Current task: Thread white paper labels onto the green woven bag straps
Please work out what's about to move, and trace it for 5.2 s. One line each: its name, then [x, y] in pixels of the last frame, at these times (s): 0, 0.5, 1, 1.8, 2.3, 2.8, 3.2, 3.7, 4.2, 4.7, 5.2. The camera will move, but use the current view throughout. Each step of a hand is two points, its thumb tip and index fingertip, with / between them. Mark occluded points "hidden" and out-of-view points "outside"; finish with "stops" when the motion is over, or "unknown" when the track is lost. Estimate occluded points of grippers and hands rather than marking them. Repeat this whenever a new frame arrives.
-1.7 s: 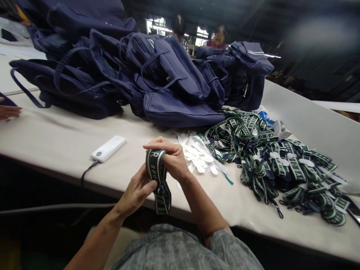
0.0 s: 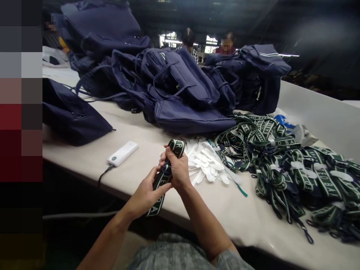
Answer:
green woven strap with white lettering: [165, 175] [175, 185] [143, 180] [129, 179] [116, 179] [122, 180] [114, 187] [114, 188] [110, 185] [132, 175] [140, 185]
white paper label: hidden hidden [187, 165] [174, 149] [193, 147] [158, 149] [152, 152] [163, 145] [178, 135] [170, 165] [131, 176]
left hand: [172, 181]/[169, 171] [175, 194]/[173, 194] [145, 183]/[148, 183] [132, 180]/[135, 179] [120, 179]/[123, 178] [124, 183]/[127, 180] [117, 188]/[119, 185] [118, 189]/[121, 185] [112, 188]/[116, 185] [133, 177]/[138, 176] [139, 188]/[142, 185]
right hand: [168, 148]/[168, 147] [176, 161]/[174, 165] [186, 165]/[184, 165] [175, 151]/[176, 153] [193, 148]/[194, 149] [158, 155]/[157, 155] [154, 159]/[156, 157] [154, 161]/[156, 158] [176, 145]/[175, 146] [171, 165]/[170, 166] [144, 178]/[147, 183]

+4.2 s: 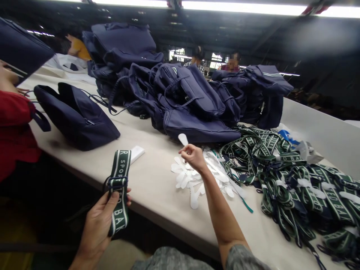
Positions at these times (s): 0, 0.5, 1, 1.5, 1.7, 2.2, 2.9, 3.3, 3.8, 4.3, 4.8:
green woven strap with white lettering: [119, 189] [141, 180] [148, 191] [147, 193] [145, 193] [151, 194] [164, 192] [160, 188] [158, 192] [163, 195] [161, 196]
white paper label: [185, 144] [177, 173] [140, 181] [133, 188] [132, 190] [143, 188] [155, 193] [161, 195] [163, 193] [159, 196] [156, 188]
left hand: [122, 192]/[125, 190] [142, 182]/[146, 182] [147, 194]/[150, 191] [147, 195]/[151, 197] [145, 194]/[148, 200] [150, 193]/[151, 197] [165, 192]/[163, 196] [161, 190]/[158, 193] [161, 191]/[160, 191] [161, 196]/[161, 193] [159, 193]/[158, 191]
right hand: [183, 153]/[181, 154] [178, 173]/[176, 173] [153, 184]/[155, 189] [156, 194]/[155, 200] [153, 195]/[153, 201] [154, 192]/[155, 202] [167, 194]/[167, 199] [162, 202]/[161, 196] [168, 189]/[165, 192] [163, 197]/[156, 197] [159, 190]/[154, 193]

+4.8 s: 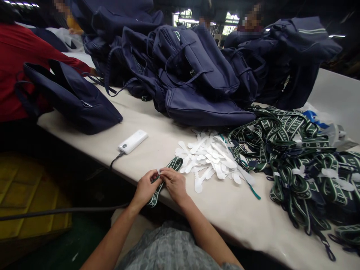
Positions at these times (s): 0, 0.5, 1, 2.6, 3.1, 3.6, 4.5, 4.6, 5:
green woven strap with white lettering: [164, 180] [161, 178] [162, 179] hidden [160, 172] [160, 173] [163, 178] stops
left hand: [162, 177]/[161, 175] [156, 169]/[157, 171] [156, 172]/[157, 173] unknown

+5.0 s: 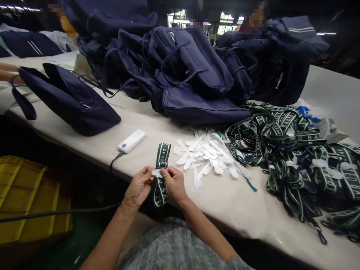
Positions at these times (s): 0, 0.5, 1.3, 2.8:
green woven strap with white lettering: [161, 173] [156, 170] [151, 163] [150, 167]
white paper label: [157, 173] [152, 168] [146, 170] [143, 167]
left hand: [155, 170]/[153, 175] [147, 165]/[146, 166] [157, 173]/[155, 165] [143, 165]/[140, 167]
right hand: [162, 171]/[164, 179] [158, 168]/[156, 172] [155, 163]/[154, 157] [146, 158]/[146, 156]

